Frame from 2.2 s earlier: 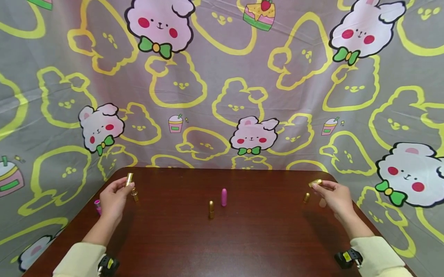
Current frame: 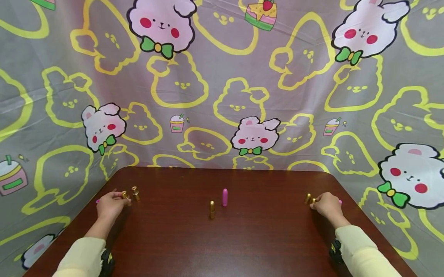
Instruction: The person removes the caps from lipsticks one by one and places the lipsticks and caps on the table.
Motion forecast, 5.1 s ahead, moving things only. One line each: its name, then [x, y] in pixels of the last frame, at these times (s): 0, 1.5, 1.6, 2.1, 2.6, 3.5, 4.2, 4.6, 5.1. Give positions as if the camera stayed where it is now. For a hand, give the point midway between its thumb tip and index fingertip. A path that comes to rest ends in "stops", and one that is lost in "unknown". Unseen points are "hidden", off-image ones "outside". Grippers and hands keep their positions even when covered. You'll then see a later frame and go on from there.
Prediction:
right hand: [314, 207] [315, 209] [316, 210] [316, 202] [297, 187] [239, 190] [226, 194] [224, 196] [223, 197]

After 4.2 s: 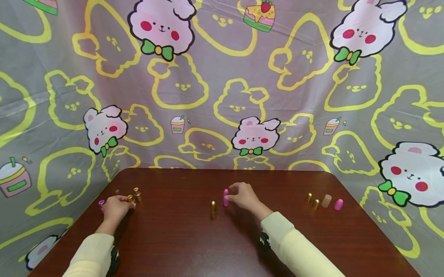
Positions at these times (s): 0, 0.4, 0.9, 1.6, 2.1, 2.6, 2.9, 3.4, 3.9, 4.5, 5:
pink lipstick: [226, 202] [226, 202] [226, 202] [229, 202] [232, 198] [235, 191] [238, 186] [238, 179] [238, 170] [236, 163] [234, 162]
pink lipstick cap: [226, 192] [226, 193] [226, 193] [230, 192] [234, 188] [240, 181] [244, 177] [249, 171] [250, 165] [251, 161] [249, 161]
left hand: [130, 205] [130, 204] [130, 205] [130, 204] [129, 203] [126, 196] [127, 187] [148, 174] [176, 166] [199, 160] [217, 162]
right hand: [227, 194] [225, 196] [224, 197] [227, 196] [232, 193] [237, 185] [241, 181] [246, 173] [248, 166] [248, 161] [246, 161]

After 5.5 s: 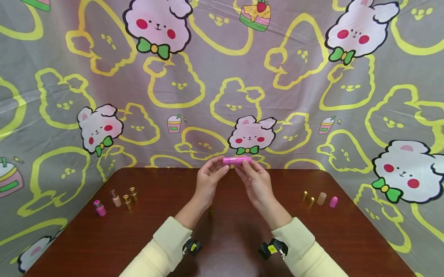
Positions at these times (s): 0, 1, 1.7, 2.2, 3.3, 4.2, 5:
pink lipstick: [230, 161] [228, 162] [214, 157] [204, 159] [183, 164] [170, 168] [162, 170]
pink lipstick cap: [246, 160] [243, 161] [257, 157] [259, 158] [277, 161] [295, 168] [305, 176]
left hand: [226, 162] [228, 163] [211, 160] [200, 162] [180, 164] [168, 166] [162, 170]
right hand: [243, 159] [240, 161] [255, 157] [259, 158] [276, 161] [293, 168] [304, 176]

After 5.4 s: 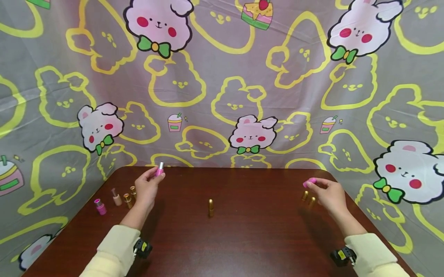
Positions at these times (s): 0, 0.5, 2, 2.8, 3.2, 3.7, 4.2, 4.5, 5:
pink lipstick: [160, 171] [158, 174] [160, 185] [160, 189] stops
pink lipstick cap: [309, 182] [311, 191] [305, 205] stops
left hand: [161, 170] [160, 173] [160, 186] [159, 190] stops
right hand: [308, 182] [310, 195] [305, 208] [304, 209] [304, 209] [303, 210] [305, 204] [296, 194] [260, 191]

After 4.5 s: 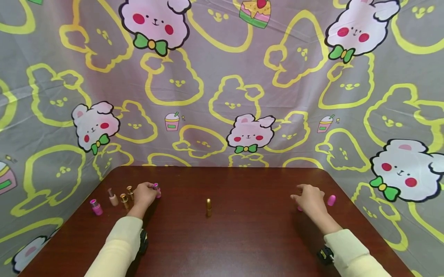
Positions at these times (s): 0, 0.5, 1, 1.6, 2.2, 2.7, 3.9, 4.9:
gold lipstick: [208, 212] [208, 212] [208, 212] [208, 212] [208, 213] [212, 210] [233, 174] [235, 164]
gold lipstick cap: [208, 202] [208, 202] [208, 202] [208, 202] [208, 203] [214, 199] [245, 169] [249, 164]
left hand: [157, 192] [157, 192] [156, 193] [157, 192] [156, 192] [157, 190] [173, 163] [225, 165]
right hand: [294, 193] [258, 190] [223, 199] [209, 205] [206, 206] [211, 202] [244, 171] [248, 165]

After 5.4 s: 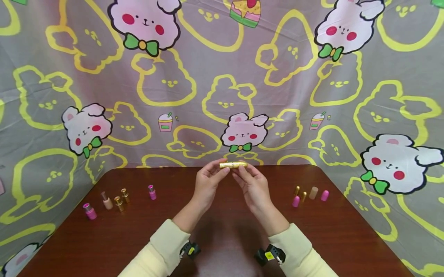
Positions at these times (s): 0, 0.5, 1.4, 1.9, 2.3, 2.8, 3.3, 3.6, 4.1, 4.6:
gold lipstick: [226, 165] [225, 165] [219, 164] [213, 165] [204, 169] [193, 173] [179, 176] [168, 177] [156, 178] [145, 183]
gold lipstick cap: [241, 164] [240, 165] [247, 163] [253, 163] [258, 167] [268, 170] [279, 171] [289, 174] [300, 176] [306, 182]
left hand: [227, 165] [227, 165] [218, 164] [211, 166] [200, 171] [188, 174] [176, 178] [167, 179] [156, 179] [146, 183]
right hand: [239, 165] [238, 166] [246, 164] [253, 165] [258, 168] [267, 170] [279, 172] [289, 174] [300, 177] [306, 181]

